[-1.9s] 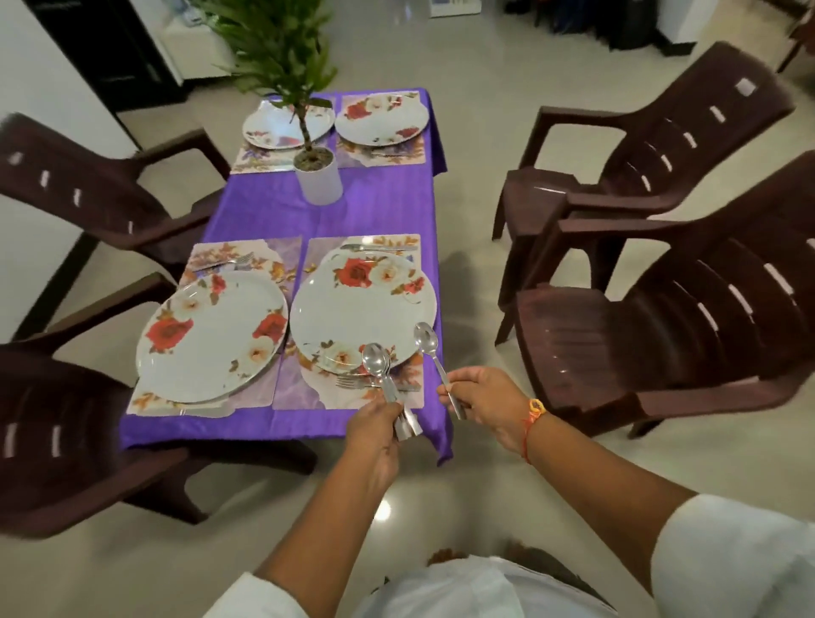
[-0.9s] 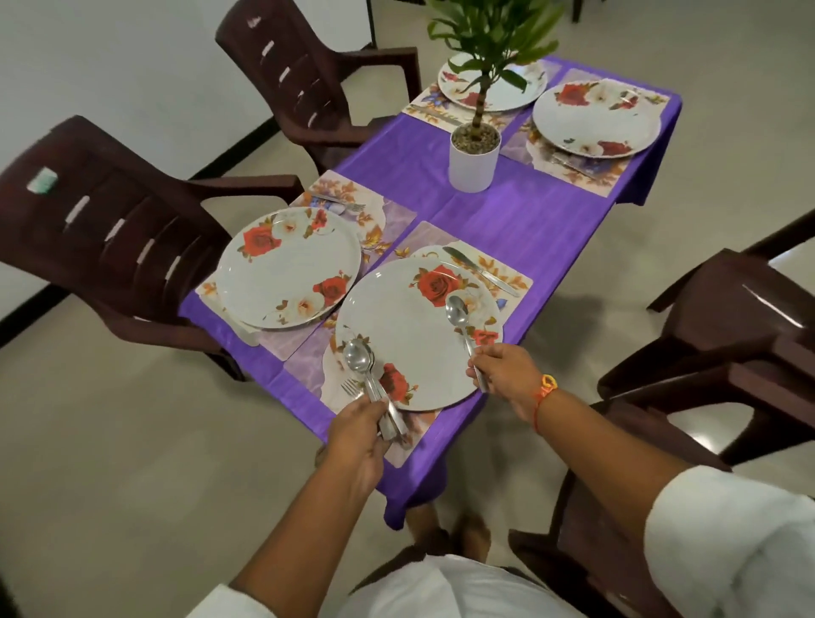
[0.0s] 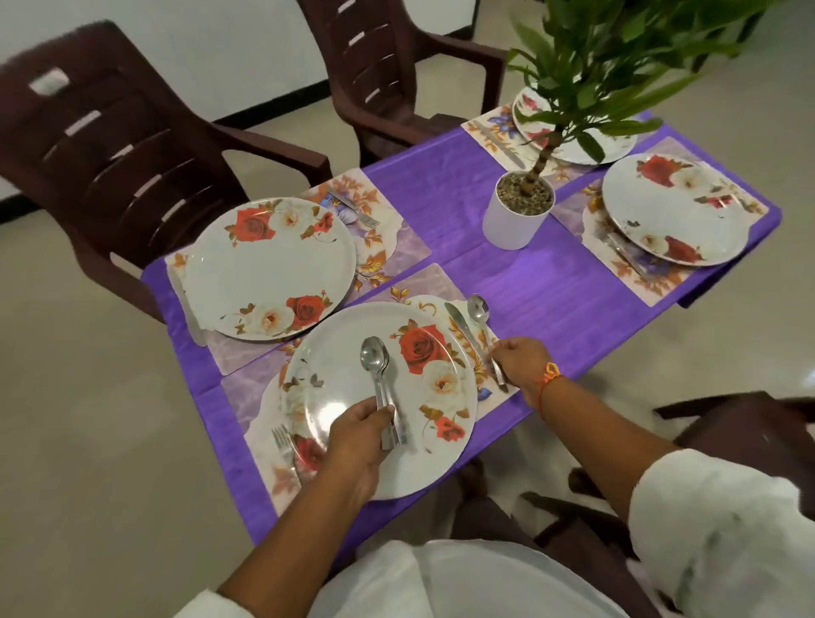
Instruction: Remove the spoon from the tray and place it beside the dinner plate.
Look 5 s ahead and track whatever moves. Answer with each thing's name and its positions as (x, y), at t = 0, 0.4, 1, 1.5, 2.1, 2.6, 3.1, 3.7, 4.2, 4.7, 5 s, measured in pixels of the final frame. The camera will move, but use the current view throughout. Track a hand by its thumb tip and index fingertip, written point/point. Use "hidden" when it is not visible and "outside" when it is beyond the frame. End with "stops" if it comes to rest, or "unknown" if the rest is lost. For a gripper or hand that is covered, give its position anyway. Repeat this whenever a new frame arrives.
steel spoon: hidden hidden hidden hidden (536, 301) (620, 253) (663, 225) (714, 183) (722, 170) stops
steel spoon: (381, 387) (416, 378) (440, 370) (462, 349) (526, 302) (604, 265) (645, 236) (676, 197) (713, 177) (731, 173) (726, 167)
left hand: (391, 411)/(399, 403) (433, 392)/(434, 388) (461, 382)/(458, 378) (476, 366)/(478, 360) (545, 321)/(543, 319) (621, 281)/(620, 277) (660, 248)/(657, 246) (690, 205)/(686, 207) (732, 185)/(720, 188) (748, 177)/(740, 179) (744, 168)/(732, 171)
right hand: (492, 349)/(489, 362) (495, 344)/(497, 354) (493, 351)/(507, 352) (481, 340)/(486, 354) (537, 306)/(535, 311) (625, 252)/(625, 254) (668, 227)/(663, 233) (716, 185)/(716, 187) (726, 172)/(737, 177) (725, 178)/(735, 180) (727, 171)/(736, 168)

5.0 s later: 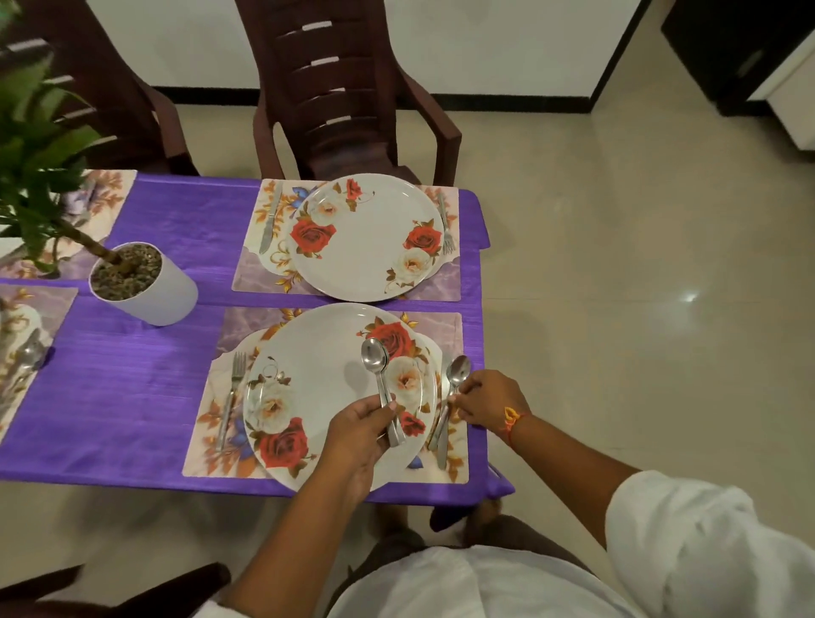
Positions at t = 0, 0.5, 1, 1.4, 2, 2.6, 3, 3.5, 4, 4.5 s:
steel spoon: hidden hidden hidden (470, 201) (326, 215) (268, 241) (256, 248) (260, 225) stops
steel spoon: (383, 387) (510, 342) (559, 272) (468, 216) (374, 204) (349, 196) (345, 195) (340, 180) (358, 84) outside
left hand: (398, 403)/(400, 398) (533, 356)/(528, 353) (576, 281)/(573, 276) (489, 214)/(485, 216) (386, 190)/(387, 196) (354, 179)/(356, 187) (350, 178)/(350, 185) (345, 163)/(345, 171) (371, 71)/(369, 77) outside/(370, 4)
right hand: (451, 396)/(460, 401) (517, 332)/(514, 345) (560, 270)/(564, 275) (484, 197)/(493, 201) (339, 186)/(336, 193) (271, 205)/(272, 213) (261, 216)/(263, 219) (282, 187)/(291, 191) (357, 80)/(360, 85) outside

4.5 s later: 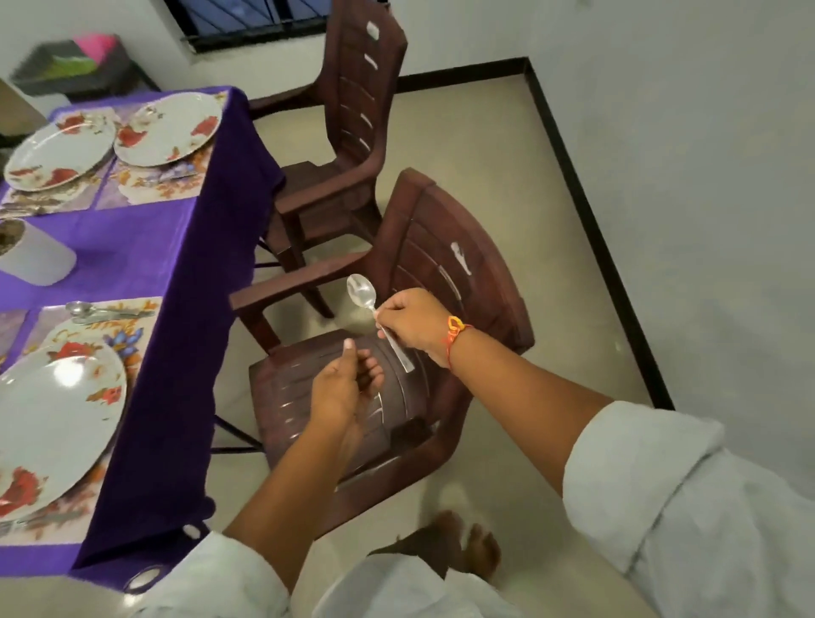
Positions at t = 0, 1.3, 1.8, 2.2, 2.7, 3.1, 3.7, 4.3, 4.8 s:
steel spoon: (379, 321) (407, 96) (343, 21) outside outside outside (193, 79) (185, 88) (177, 76)
left hand: (350, 342)/(370, 355) (395, 107)/(396, 113) (341, 51)/(344, 49) (299, 13)/(303, 10) outside outside/(261, 5) (214, 78)/(215, 83) (210, 95)/(210, 90) (190, 75)/(193, 75)
right hand: (381, 316)/(381, 331) (403, 101)/(402, 101) (345, 29)/(342, 32) outside outside (249, 10)/(250, 11) (195, 81)/(196, 96) unknown

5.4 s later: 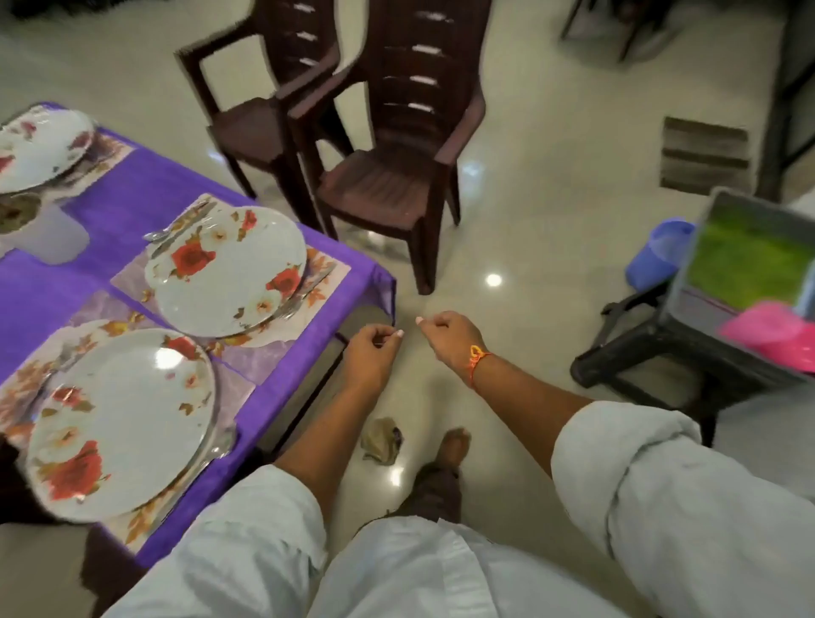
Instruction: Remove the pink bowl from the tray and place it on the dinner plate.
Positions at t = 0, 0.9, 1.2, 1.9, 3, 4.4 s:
pink bowl: (797, 347) (797, 347) (797, 347) (807, 349) outside (437, 386)
left hand: (398, 333)/(394, 339) (729, 266)/(718, 273) outside outside/(797, 338) outside (422, 406)/(420, 404)
right hand: (415, 319)/(422, 338) (758, 279)/(738, 293) outside outside/(810, 373) outside (446, 354)/(443, 365)

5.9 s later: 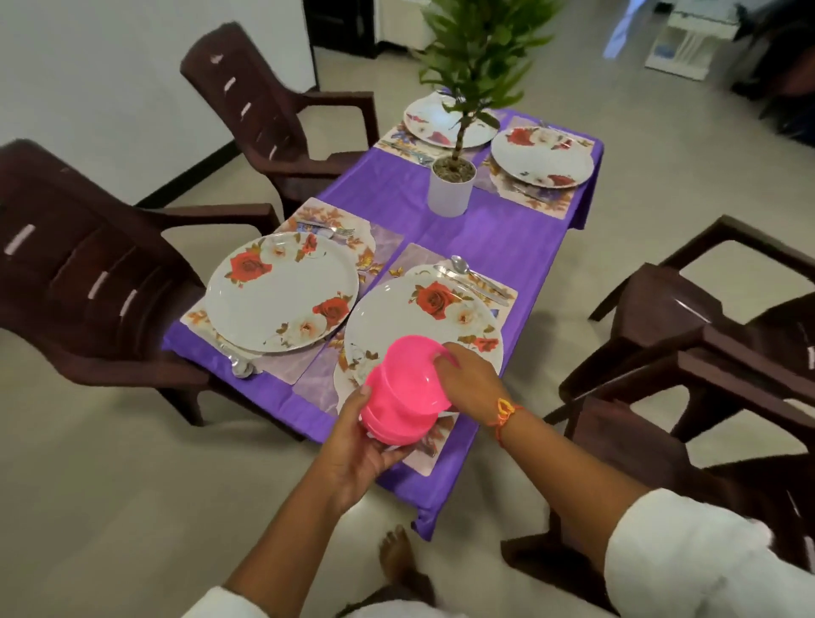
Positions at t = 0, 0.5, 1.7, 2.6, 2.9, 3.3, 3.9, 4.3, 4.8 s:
pink bowl: (419, 375) (423, 284) hidden (414, 292) stops
pink bowl: hidden hidden (435, 281) (522, 190) (533, 155) (540, 132) (519, 143) (531, 125) (531, 126)
pink bowl: (392, 414) (396, 369) (450, 289) (544, 180) (546, 160) (546, 148) (543, 131) (558, 120) (587, 84)
left hand: (379, 388)/(392, 391) (376, 360)/(378, 361) (432, 262)/(421, 275) (547, 148)/(516, 188) (550, 137)/(523, 175) (545, 130)/(526, 159) (545, 111)/(525, 145) (556, 110)/(544, 127) (592, 64)/(564, 92)
right hand: (440, 348)/(430, 357) (448, 274)/(440, 284) (442, 241)/(438, 241) (537, 152)/(534, 156) (554, 134)/(553, 139) (562, 116)/(560, 119) (542, 120)/(539, 122) (552, 95)/(554, 100) (582, 75)/(573, 76)

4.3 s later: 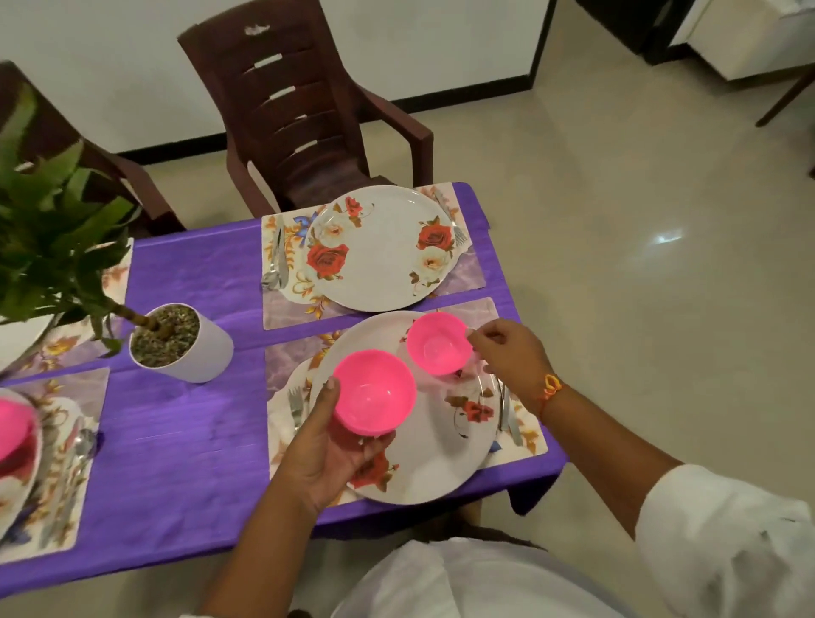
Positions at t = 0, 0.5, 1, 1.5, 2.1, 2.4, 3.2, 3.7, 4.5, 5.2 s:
pink bowl: hidden (483, 376) (675, 342) (685, 242) (527, 136) (461, 126) (371, 179) (336, 234) (337, 250) (337, 250)
pink bowl: (373, 392) (482, 383) (676, 348) (670, 278) (515, 177) (469, 173) (438, 177) (422, 196) (430, 170) (402, 60)
left hand: (341, 383)/(359, 380) (471, 367)/(467, 352) (655, 325)/(643, 333) (646, 256)/(654, 256) (494, 169)/(497, 173) (456, 170)/(450, 181) (439, 179)/(428, 194) (424, 201)/(418, 214) (439, 170)/(426, 185) (400, 49)/(398, 67)
right hand: (470, 333)/(473, 344) (508, 355)/(508, 340) (696, 320)/(687, 313) (708, 235)/(704, 235) (546, 131)/(540, 133) (477, 121)/(476, 124) (370, 162)/(371, 160) (333, 218)/(331, 214) (342, 194)/(351, 195) (383, 54)/(382, 65)

